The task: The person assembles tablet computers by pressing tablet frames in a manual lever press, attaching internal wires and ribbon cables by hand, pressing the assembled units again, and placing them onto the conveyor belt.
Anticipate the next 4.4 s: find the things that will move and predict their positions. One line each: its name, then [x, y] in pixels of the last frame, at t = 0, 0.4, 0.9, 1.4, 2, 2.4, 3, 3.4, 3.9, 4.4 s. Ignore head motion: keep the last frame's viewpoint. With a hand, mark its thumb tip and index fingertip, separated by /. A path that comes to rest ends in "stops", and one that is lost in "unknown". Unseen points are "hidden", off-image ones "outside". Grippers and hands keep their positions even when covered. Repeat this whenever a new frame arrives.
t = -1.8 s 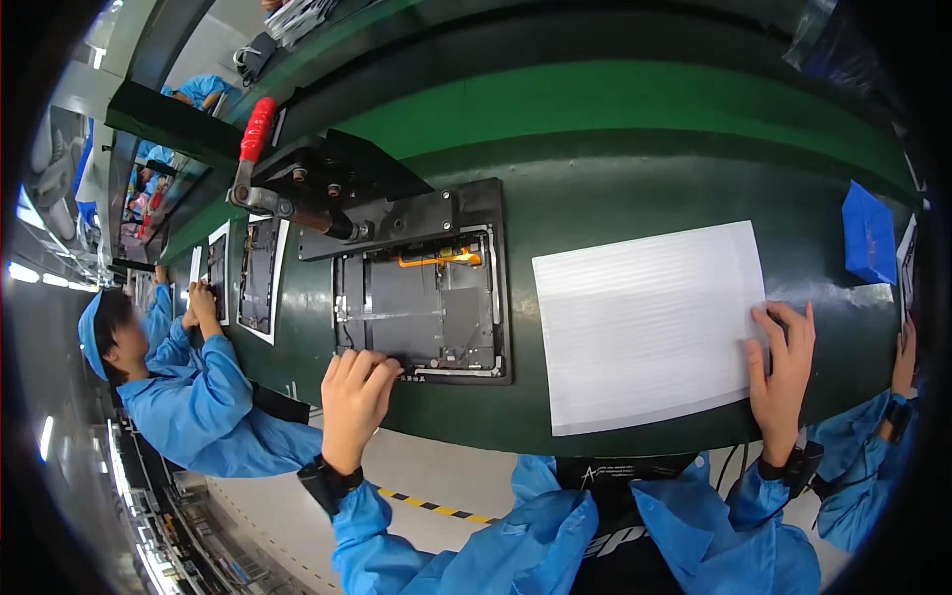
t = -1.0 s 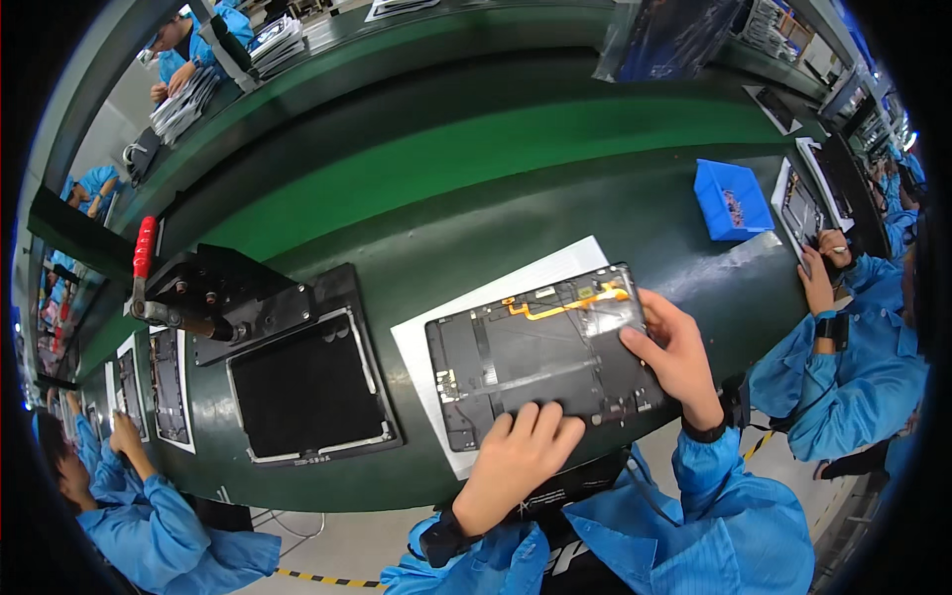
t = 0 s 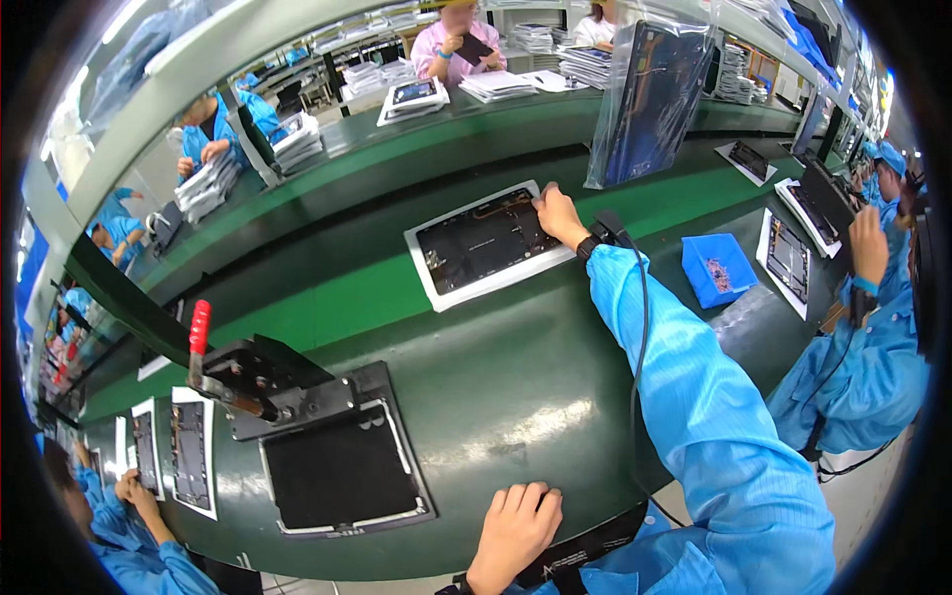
black tablet frame with orange ribbon cable: [485, 241] [482, 220] stops
white foam sheet: [488, 247] [485, 226] stops
thin wire: hidden hidden hidden [721, 249] [543, 386] [549, 388] [541, 385] [546, 391] stops
left hand: [559, 504]/[557, 493] [541, 501]/[537, 493] [534, 500]/[530, 492] [498, 505]/[492, 502] [506, 358]/[529, 370] [544, 390]/[543, 383] [536, 384]/[534, 386] [541, 388]/[541, 388] [542, 389]/[541, 392] [548, 404]/[551, 400]
right hand: [532, 202]/[543, 197] [579, 307]/[594, 297] [702, 280]/[714, 274] [728, 250]/[735, 250] [548, 375]/[550, 386] [554, 383]/[551, 387] [551, 388]/[542, 381] [554, 389]/[550, 385] stops

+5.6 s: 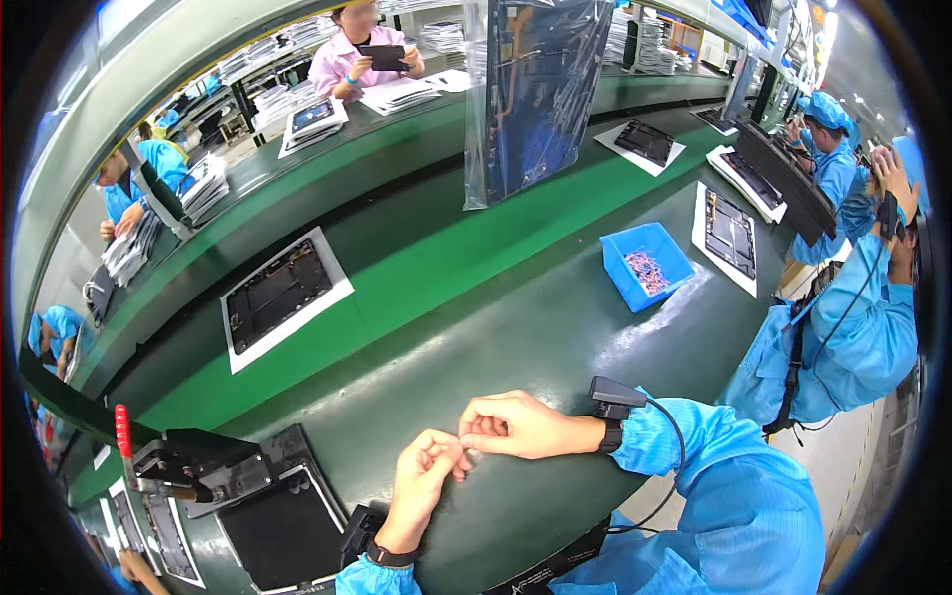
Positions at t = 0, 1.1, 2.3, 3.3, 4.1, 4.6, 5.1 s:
thin wire: [460, 442] [461, 469] [469, 461] hidden hidden hidden hidden
left hand: [458, 444]/[462, 447] [457, 443]/[471, 459] [463, 449]/[486, 474] [471, 445]/[479, 452] stops
right hand: [466, 444]/[469, 434] [471, 452]/[475, 451] [480, 471]/[473, 464] [636, 407]/[624, 262] [437, 244]/[419, 223] [544, 217]/[540, 209] [663, 270]/[656, 252]

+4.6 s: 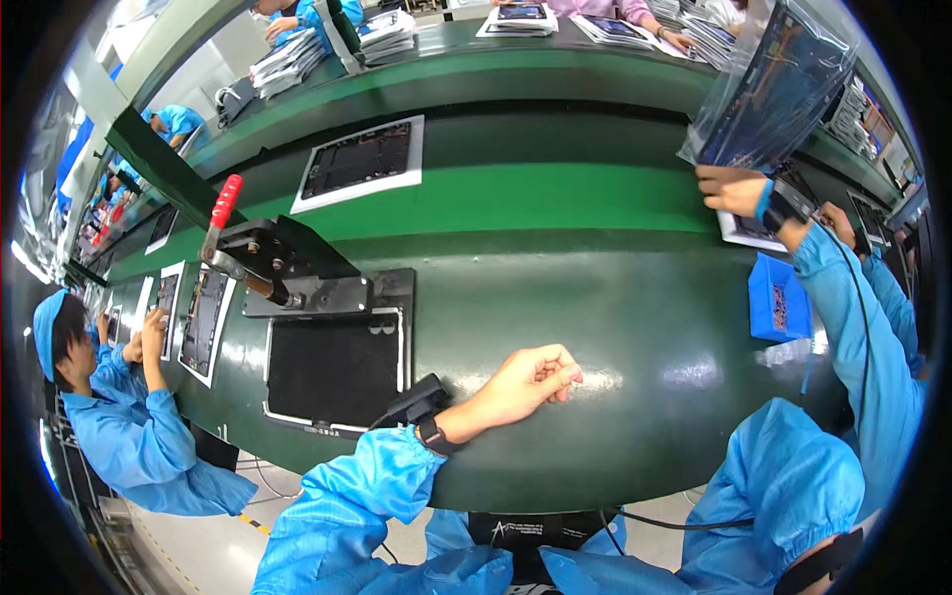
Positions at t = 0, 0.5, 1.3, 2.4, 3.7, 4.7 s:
thin wire: hidden hidden [663, 407] [712, 403] [602, 335] [571, 341]
black tablet frame with orange ribbon cable: [754, 228] [754, 228] [754, 228] [616, 318] [544, 402] [539, 406]
white foam sheet: [750, 232] [750, 232] [750, 232] [605, 320] [526, 396] [526, 396]
left hand: [586, 370]/[584, 382] [582, 367]/[584, 380] [663, 407]/[658, 405] [505, 387]/[497, 392] [572, 376]/[595, 349] [556, 397]/[570, 384]
right hand: [733, 211]/[733, 203] [807, 324]/[809, 304] [677, 406]/[683, 402] [730, 386]/[730, 389] [627, 334]/[630, 337] [594, 362]/[598, 351]

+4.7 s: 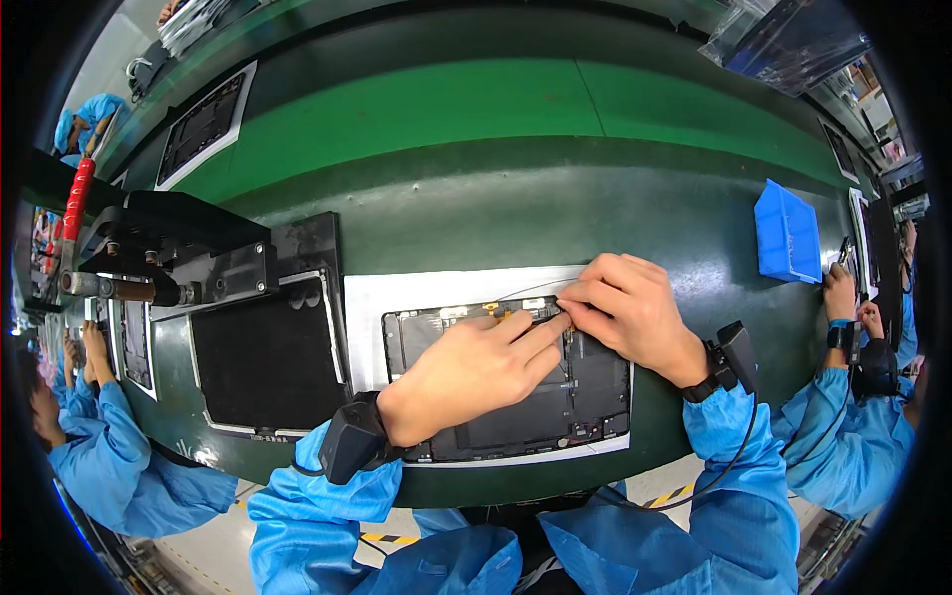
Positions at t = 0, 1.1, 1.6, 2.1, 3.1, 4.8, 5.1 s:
left hand: [526, 361]/[542, 344] [532, 373]/[542, 361] [529, 376]/[540, 365] [532, 375]/[541, 362] [542, 372]/[534, 357] [523, 357]/[562, 329] [523, 357]/[560, 330]
right hand: [569, 312]/[572, 297] [573, 303]/[574, 294] [570, 309]/[571, 299] [573, 308]/[577, 293] [603, 327]/[593, 296] [578, 308]/[584, 290] [577, 309]/[582, 294]

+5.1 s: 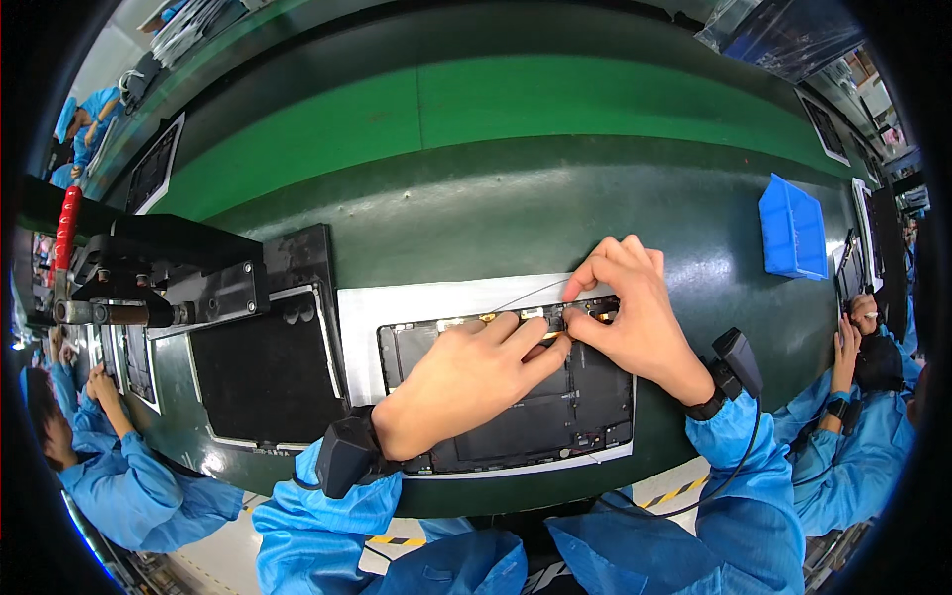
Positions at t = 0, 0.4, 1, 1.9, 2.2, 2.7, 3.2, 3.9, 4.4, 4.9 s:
thin wire: [530, 293] [530, 295] [527, 294] [549, 278] hidden hidden hidden hidden hidden hidden
black tablet frame with orange ribbon cable: [507, 385] [507, 385] [507, 385] [510, 386] [538, 417] [289, 374] [287, 364] [252, 391] [249, 416] [249, 416]
red-handled press lever: [67, 228] [67, 228] [67, 228] [67, 228] [67, 228] [67, 228] [67, 228] [67, 228] [150, 361] [146, 387]
left hand: [523, 367]/[560, 339] [528, 367]/[554, 344] [527, 374]/[565, 345] [509, 465]/[511, 460] [471, 468]/[437, 450] [205, 423]/[210, 406] [259, 395]/[223, 370] [335, 402]/[310, 359] [334, 403]/[305, 362] [348, 404]/[325, 367]
right hand: [577, 317]/[582, 301] [573, 324]/[582, 302] [574, 322]/[584, 302] [612, 297]/[626, 287] [679, 287]/[676, 294] [477, 379]/[458, 344] [645, 378]/[633, 339] [71, 179]/[135, 158] [154, 398]/[168, 380] [134, 408]/[148, 412]

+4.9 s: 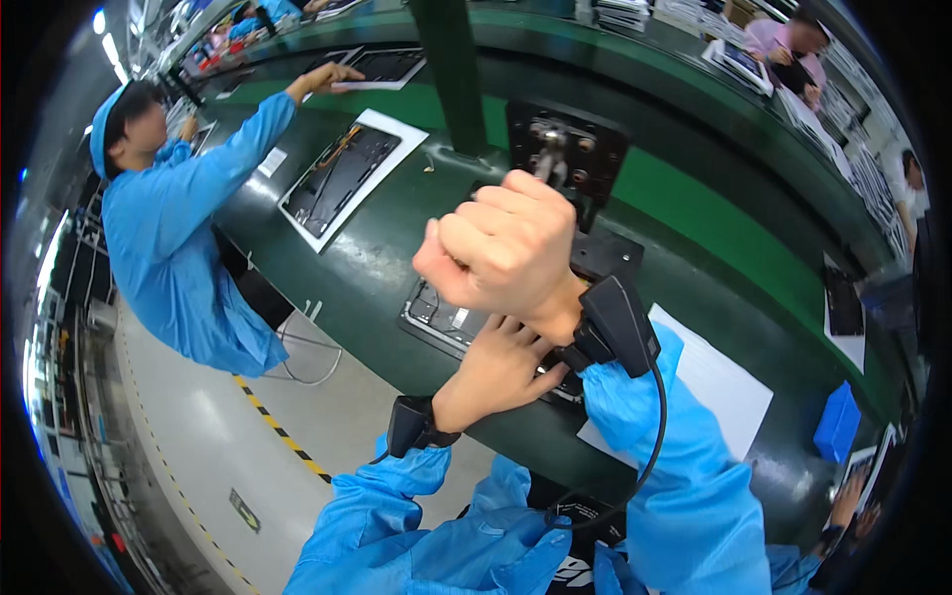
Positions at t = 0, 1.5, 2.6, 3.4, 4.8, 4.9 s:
black tablet frame with orange ribbon cable: [498, 330] [668, 419] [752, 239] [750, 213] stops
white foam sheet: [684, 390] [684, 390] [736, 236] [756, 222] stops
red-handled press lever: [498, 238] [589, 83] stops
black tablet frame with orange ribbon cable: [843, 302] [843, 302] [843, 302] [795, 277] [677, 417] [678, 417]
white foam sheet: [845, 317] [845, 317] [845, 317] [797, 290] [690, 459] [690, 459]
left hand: [557, 373]/[555, 336] [620, 481]/[626, 480] [641, 475]/[656, 458] [638, 471]/[652, 453] [641, 501]/[662, 480] [645, 499]/[666, 478]
right hand: [437, 236]/[472, 256] [712, 464]/[725, 441] [763, 237]/[764, 227] [829, 305]/[834, 311] [740, 464]/[748, 443] [745, 463]/[752, 442]

